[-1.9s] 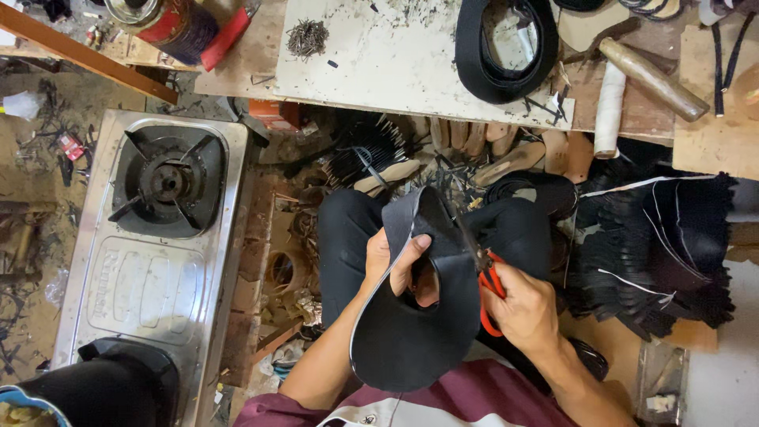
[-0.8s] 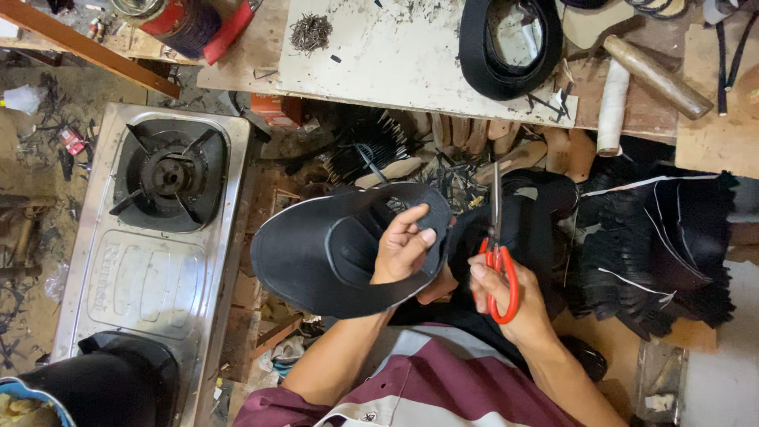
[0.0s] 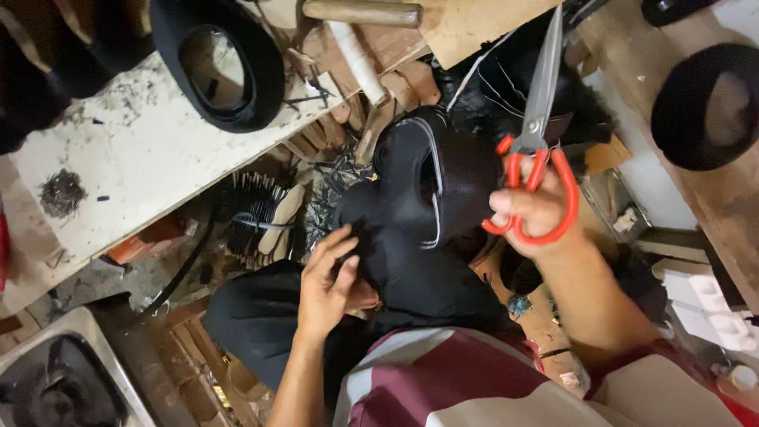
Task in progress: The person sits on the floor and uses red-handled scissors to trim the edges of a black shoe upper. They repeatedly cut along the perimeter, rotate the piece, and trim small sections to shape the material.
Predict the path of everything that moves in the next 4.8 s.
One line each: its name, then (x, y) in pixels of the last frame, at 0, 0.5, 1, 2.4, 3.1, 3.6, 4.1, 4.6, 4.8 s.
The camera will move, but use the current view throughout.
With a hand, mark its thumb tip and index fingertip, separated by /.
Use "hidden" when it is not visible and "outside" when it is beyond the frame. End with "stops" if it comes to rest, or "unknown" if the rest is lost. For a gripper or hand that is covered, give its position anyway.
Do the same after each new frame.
red-handled scissors: (531, 148) (409, 206) (407, 215) (484, 197) (370, 209) (380, 243) stops
black shoe upper: (441, 180) (444, 159) (442, 153) (426, 199) (426, 199) (426, 199) hidden hidden hidden
black shoe upper: (218, 62) (218, 62) (218, 62) (231, 113) (356, 272) (313, 287) (301, 264) (286, 271) (280, 270)
left hand: (357, 260)/(356, 244) (385, 230)/(386, 215) (379, 232)/(379, 217) (274, 183)/(279, 189) (320, 252)/(318, 236) (322, 269)/(275, 227) (301, 280)/(261, 226) (293, 282)/(258, 223) (294, 282)/(262, 222)
right hand: (496, 203)/(493, 166) (403, 192)/(401, 193) (393, 211)/(399, 197) (466, 218)/(477, 207) (362, 256)/(363, 230) (386, 276)/(387, 250) (405, 279)/(395, 234) (403, 276)/(386, 229) (411, 273)/(390, 225)

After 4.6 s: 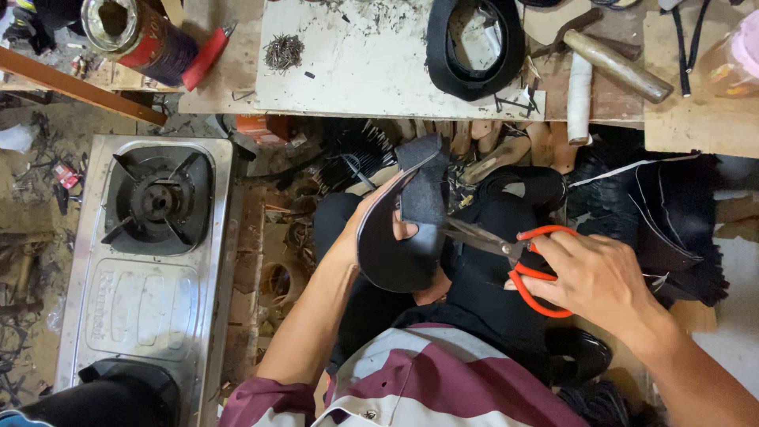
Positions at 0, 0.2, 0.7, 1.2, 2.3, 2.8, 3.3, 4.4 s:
red-handled scissors: (514, 251) (513, 252) (483, 253) (473, 259) (495, 240) (493, 274) (489, 265) (481, 265)
black shoe upper: (403, 219) (396, 216) (427, 224) (423, 226) (460, 259) (423, 283) stops
left hand: (411, 231)/(415, 168) (407, 231)/(415, 169) (428, 225)/(409, 166) (431, 235)/(416, 177) (434, 230)/(433, 207) (422, 234)/(416, 208) (430, 244)/(425, 227) (432, 249)/(427, 239)
right hand: (517, 285)/(534, 238) (523, 287)/(536, 238) (480, 277)/(498, 255) (469, 275)/(480, 248) (470, 271)/(482, 268) (481, 303)/(496, 274) (487, 291)/(498, 262) (476, 290)/(490, 276)

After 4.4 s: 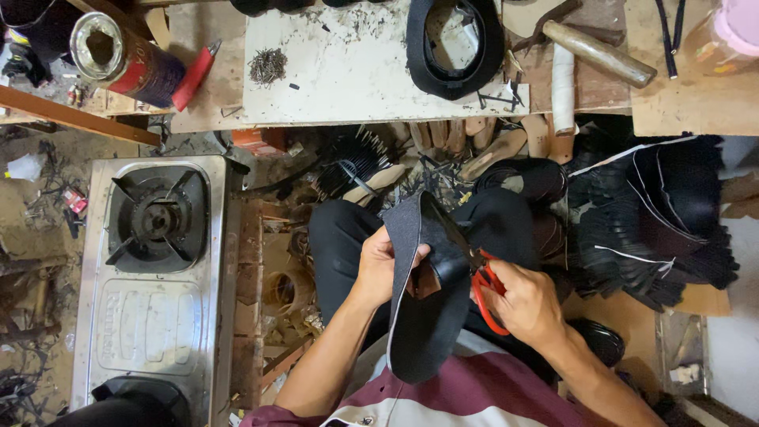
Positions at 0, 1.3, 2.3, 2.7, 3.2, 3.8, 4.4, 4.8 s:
red-handled scissors: (476, 263) (497, 250) (483, 243) (480, 256) (469, 254) (501, 241) (487, 242) (484, 238)
black shoe upper: (425, 287) (423, 250) (388, 240) (399, 230) (406, 231) (387, 219) (377, 187) (407, 201)
left hand: (426, 250)/(420, 240) (414, 253)/(410, 201) (428, 238)/(410, 185) (416, 232)/(397, 177) (423, 240)/(407, 183) (419, 232)/(401, 184) (416, 225)/(410, 195) (435, 245)/(445, 224)
right hand: (471, 288)/(485, 274) (501, 282)/(515, 248) (467, 271)/(474, 248) (469, 286)/(493, 254) (458, 280)/(478, 248) (489, 257)/(480, 255) (474, 257)/(470, 265) (475, 250)/(463, 254)

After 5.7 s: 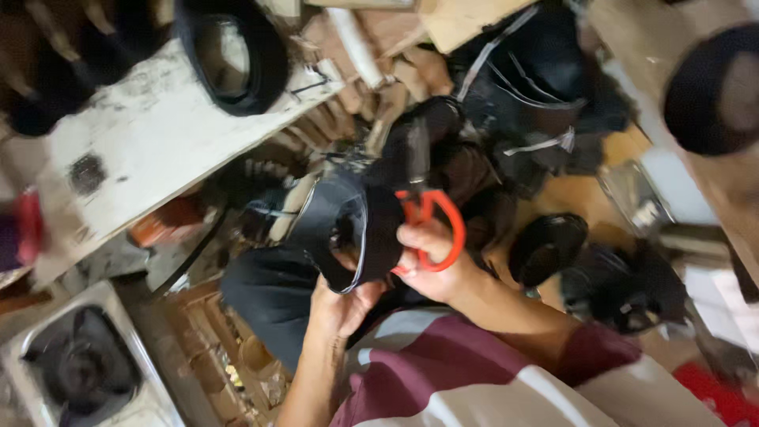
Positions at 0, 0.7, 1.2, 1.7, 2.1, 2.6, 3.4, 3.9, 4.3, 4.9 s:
red-handled scissors: (421, 202) (495, 224) (460, 248) (454, 247) (461, 244) (459, 229) (479, 215) (494, 205) (381, 200) (376, 200)
black shoe upper: (350, 228) (502, 215) (494, 216) (490, 218) (491, 214) (490, 212) (490, 212) hidden hidden hidden
black shoe upper: (231, 53) (231, 53) (231, 53) (231, 53) (231, 53) (231, 53) (229, 46) (271, 202) (361, 274) (363, 259)
left hand: (342, 271)/(360, 250) (413, 245)/(416, 238) (405, 252)/(406, 246) (406, 252)/(408, 245) (405, 256)/(408, 249) (413, 257)/(417, 251) (270, 137)/(240, 103) (291, 195)/(289, 183) (324, 231)/(329, 221) (334, 260)/(310, 220)
right hand: (409, 234)/(405, 207) (492, 228)/(492, 225) (457, 242)/(454, 235) (449, 246)/(450, 239) (452, 237)/(465, 219) (454, 225)/(462, 212) (485, 258)/(479, 236) (474, 215)/(485, 201) (378, 242)/(379, 218) (365, 246)/(371, 219)

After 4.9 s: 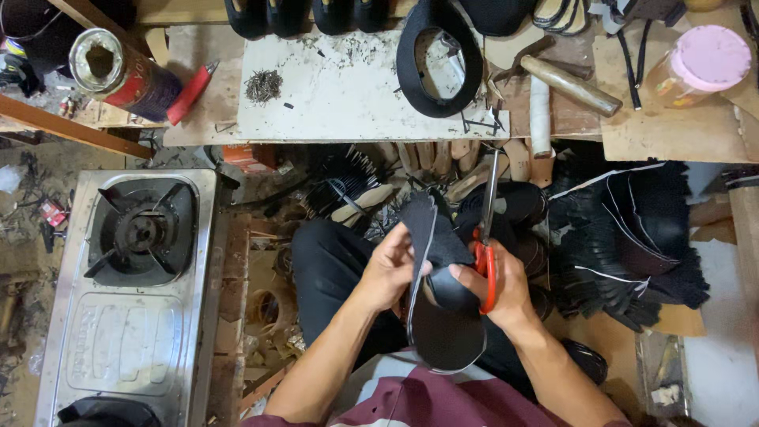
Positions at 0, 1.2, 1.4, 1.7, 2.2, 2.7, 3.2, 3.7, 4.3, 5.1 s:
red-handled scissors: (486, 241) (483, 275) (477, 277) (485, 275) (494, 280) (471, 279) (457, 279) (459, 280) (481, 265) (471, 292)
black shoe upper: (441, 282) (401, 254) (405, 256) (378, 238) (374, 246) (408, 259) (414, 255) (419, 249) (435, 282) (406, 278)
left hand: (426, 269)/(421, 225) (397, 255)/(390, 197) (401, 250)/(383, 194) (391, 257)/(384, 198) (390, 258)/(389, 197) (407, 250)/(384, 197) (413, 258)/(392, 205) (410, 259)/(391, 205) (422, 263)/(420, 227) (401, 267)/(381, 215)
right hand: (454, 273)/(471, 253) (485, 312)/(501, 269) (473, 312)/(492, 276) (491, 309)/(505, 265) (503, 309)/(511, 267) (467, 304)/(484, 275) (461, 298)/(464, 269) (460, 294)/(462, 273) (463, 289)/(462, 284) (466, 325)/(479, 290)

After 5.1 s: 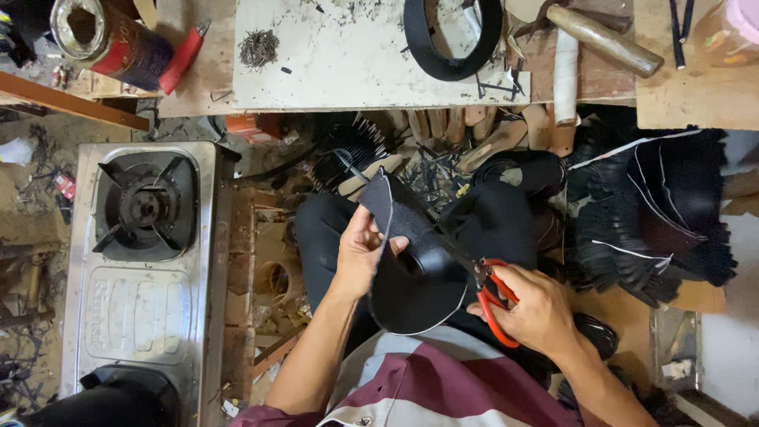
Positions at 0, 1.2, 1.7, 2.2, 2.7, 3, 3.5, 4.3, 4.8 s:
red-handled scissors: (479, 272) (472, 263) (468, 262) (465, 257) (468, 253) (478, 253) (492, 239) (488, 226) (529, 229)
black shoe upper: (413, 255) (408, 258) (398, 260) (401, 268) (408, 266) (400, 260) (385, 261) (359, 261) (435, 246)
left hand: (406, 245)/(385, 190) (409, 245)/(391, 187) (408, 245)/(392, 187) (406, 249)/(398, 200) (415, 251)/(409, 206) (400, 249)/(387, 193) (415, 261)/(404, 196) (427, 255)/(426, 217) (357, 205)/(384, 196)
right hand: (473, 305)/(488, 269) (462, 299)/(482, 258) (460, 290)/(475, 256) (464, 279)/(475, 252) (467, 277)/(480, 254) (470, 276)/(477, 262) (462, 272)/(472, 240) (469, 244)/(459, 243) (498, 276)/(497, 248)

